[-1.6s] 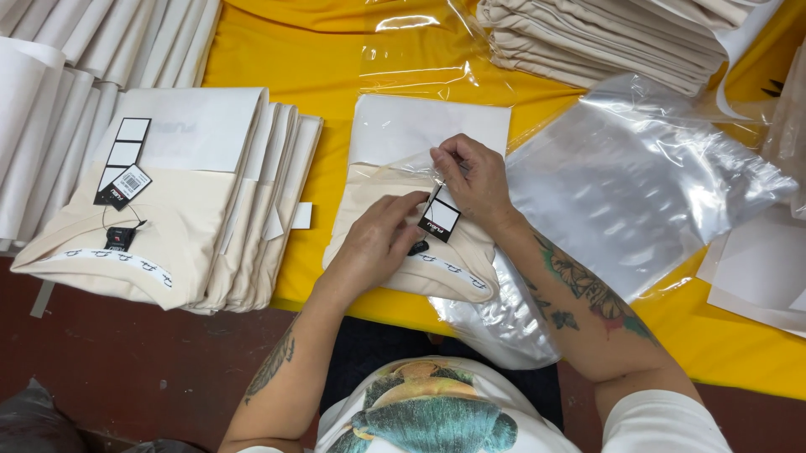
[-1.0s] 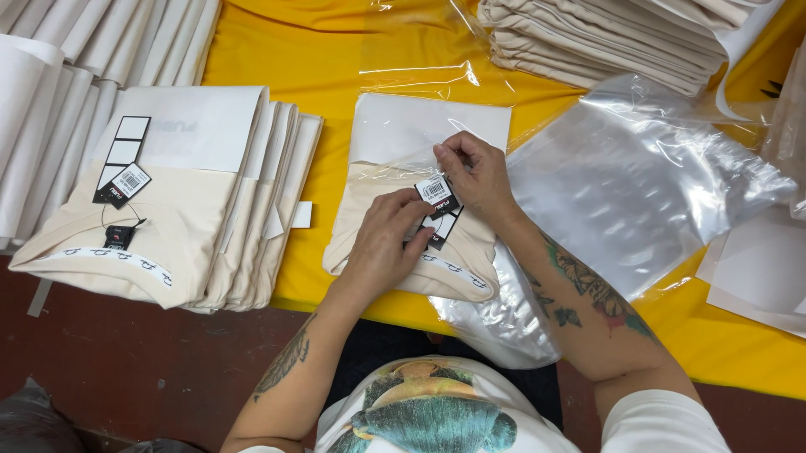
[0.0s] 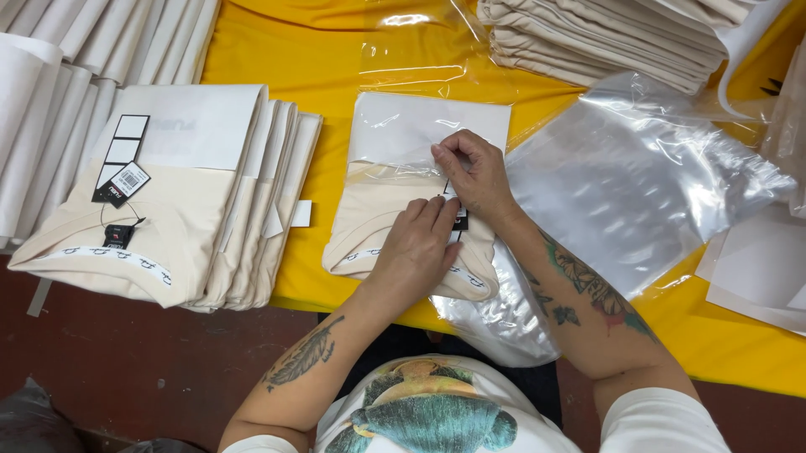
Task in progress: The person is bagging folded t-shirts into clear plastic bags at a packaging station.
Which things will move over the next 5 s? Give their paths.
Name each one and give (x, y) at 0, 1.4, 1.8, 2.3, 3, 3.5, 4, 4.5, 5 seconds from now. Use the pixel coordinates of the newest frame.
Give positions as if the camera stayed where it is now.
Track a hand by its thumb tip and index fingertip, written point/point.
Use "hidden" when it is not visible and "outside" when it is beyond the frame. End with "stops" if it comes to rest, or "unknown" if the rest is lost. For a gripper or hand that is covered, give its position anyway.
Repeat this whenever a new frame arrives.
folded cream t-shirt with tags and paper insert: (421, 191) (426, 189) (425, 189) (428, 187) (425, 186) (419, 185) (420, 188) (399, 159) (394, 157)
clear plastic bag: (428, 94) (435, 97) (436, 112) (433, 114) (433, 121) (424, 140) (421, 148) (399, 123) (394, 118)
left hand: (457, 245)/(456, 201) (390, 194)/(393, 181) (392, 176)/(397, 177) (405, 210)/(388, 200) (401, 247)/(397, 226) (407, 265)/(414, 251) (363, 251)/(352, 223) (362, 214)/(368, 202) (374, 216)/(378, 210)
right hand: (436, 145)/(440, 160) (439, 139)/(445, 150) (407, 174)/(415, 176) (411, 222)/(428, 203) (419, 225)/(427, 222) (408, 275)/(411, 248) (441, 291)/(447, 249) (416, 256)/(420, 194) (417, 254)/(422, 191)

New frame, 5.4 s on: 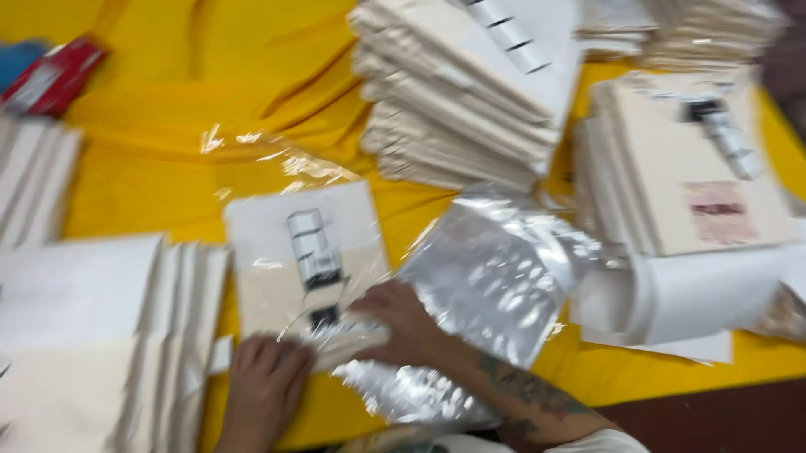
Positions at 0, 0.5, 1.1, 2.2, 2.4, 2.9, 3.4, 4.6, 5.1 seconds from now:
folded cream t-shirt with tags and paper insert: (311, 274) (311, 287) (356, 277) (297, 238) (319, 236) (309, 250) (315, 249) (309, 251) (312, 256)
clear plastic bag: (302, 245) (311, 279) (341, 302) (286, 280) (320, 267) (313, 276) (316, 274) (312, 278) (316, 282)
left hand: (303, 370)/(308, 349) (340, 405)/(334, 372) (336, 337)/(320, 313) (292, 358)/(288, 303) (368, 321)/(386, 288) (349, 335)/(383, 317) (313, 348)/(283, 314) (325, 423)/(326, 412) (329, 422)/(330, 416)
right hand: (355, 357)/(352, 307) (391, 319)/(381, 318) (326, 436)/(329, 451) outside outside (397, 395)/(395, 379) (341, 310)/(334, 274) (329, 352)/(309, 311) (329, 351)/(311, 309)

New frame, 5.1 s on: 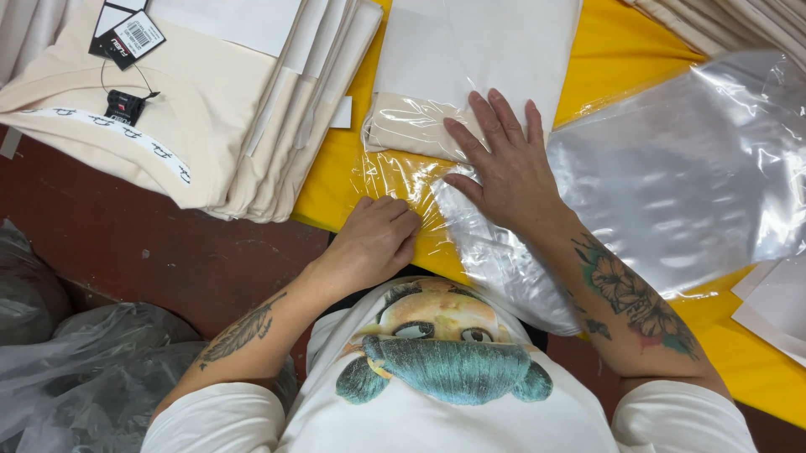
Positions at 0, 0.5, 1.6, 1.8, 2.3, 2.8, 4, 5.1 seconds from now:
folded cream t-shirt with tags and paper insert: (472, 60) (471, 62) (470, 62) (465, 65) (467, 53) (472, 63) (466, 79) (471, 79)
left hand: (414, 239)/(416, 235) (411, 235)/(413, 229) (417, 241)/(413, 243) (401, 264)/(399, 272) (284, 296)/(299, 274) (365, 281)/(373, 270) (481, 86)/(466, 78) (429, 109)/(440, 89)
right hand: (443, 175)/(444, 123) (444, 177)/(443, 124) (444, 175)/(442, 123) (446, 174)/(443, 121) (500, 198)/(485, 153) (507, 226)/(513, 219) (526, 231)/(529, 226) (526, 221)/(518, 206)

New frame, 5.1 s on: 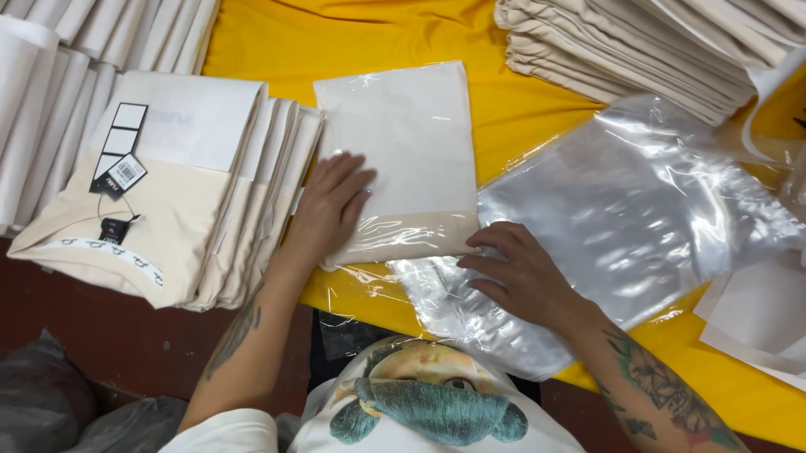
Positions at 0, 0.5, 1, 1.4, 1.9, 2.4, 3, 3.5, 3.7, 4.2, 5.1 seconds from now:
folded cream t-shirt with tags and paper insert: (398, 164) (400, 172) (416, 167) (418, 166) (418, 166) (422, 166) (420, 165) (418, 173) stops
clear plastic bag: (398, 186) (403, 187) (417, 177) stops
left hand: (371, 192)/(377, 174) (348, 295)/(362, 272) (356, 273)/(378, 254) (349, 267)/(375, 249) (348, 260)/(374, 248) (342, 245)/(371, 240) (341, 243)/(370, 239) (351, 250)/(365, 257) (345, 236)/(358, 242) (356, 227)/(355, 228) (437, 269)/(448, 245)
right hand: (473, 277)/(462, 264) (488, 267)/(486, 264) (507, 256)/(515, 252) (514, 241)/(510, 239) (507, 283)/(482, 253) (482, 286)/(478, 283) (483, 264)/(489, 233) (502, 235)/(499, 244) (503, 223)/(497, 235) (502, 211)/(500, 219) (497, 216)/(499, 219)

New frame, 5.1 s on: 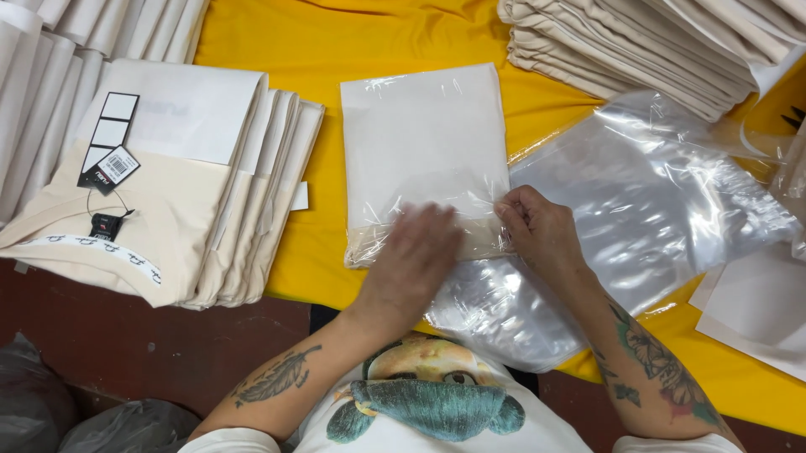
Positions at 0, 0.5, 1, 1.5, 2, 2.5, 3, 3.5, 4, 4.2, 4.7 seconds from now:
folded cream t-shirt with tags and paper insert: (426, 165) (426, 164) (427, 164) (425, 164) (422, 164) (420, 170) (455, 187) (433, 184) (433, 191) stops
clear plastic bag: (426, 165) (426, 164) (427, 164) (425, 164) (422, 164) (420, 170) (455, 187) (433, 184) (433, 191) stops
left hand: (446, 261)/(458, 237) (457, 244)/(458, 204) (440, 231)/(432, 187) (436, 233)/(426, 186) (405, 228)/(391, 185) (371, 271)/(369, 213) (385, 238)/(355, 195) (367, 153)/(347, 115) (416, 151)/(408, 125) (412, 149)/(405, 119) (433, 154)/(429, 118)
right hand: (503, 209)/(504, 212) (503, 207)/(504, 213) (505, 207)/(504, 213) (498, 184)/(495, 193) (494, 190)/(485, 177) (508, 205)/(492, 169) (539, 208)/(533, 187) (503, 152)/(560, 75) (444, 207)/(457, 157) stops

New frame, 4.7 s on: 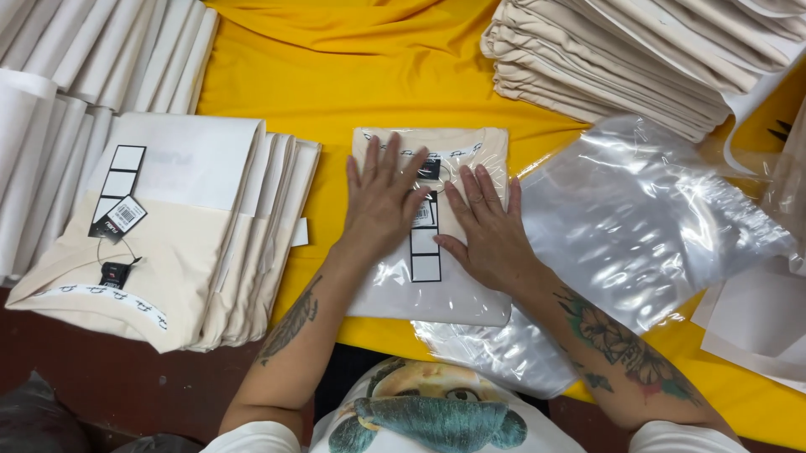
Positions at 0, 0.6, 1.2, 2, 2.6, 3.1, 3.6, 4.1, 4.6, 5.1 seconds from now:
folded cream t-shirt with tags and paper insert: (428, 224) (430, 226) (422, 230) (414, 218) (420, 199) (428, 199) (425, 206) (422, 207) (424, 233) (450, 226)
clear plastic bag: (428, 224) (430, 226) (422, 230) (414, 218) (420, 199) (428, 199) (425, 206) (422, 207) (424, 233) (450, 226)
left hand: (424, 185)/(419, 150) (436, 191)/(437, 158) (423, 188)/(429, 157) (421, 188)/(426, 153) (420, 188)/(420, 151) (424, 190)/(425, 152) (422, 190)/(418, 152) (422, 186)/(418, 150) (344, 245)/(324, 207) (387, 237)/(366, 189)
right hand: (437, 236)/(444, 186) (430, 238)/(437, 190) (424, 222)/(431, 185) (416, 225)/(430, 179) (414, 225)/(428, 179) (420, 226)/(433, 179) (418, 230)/(433, 181) (415, 230)/(433, 181) (460, 186)/(459, 165) (500, 177)/(508, 146)

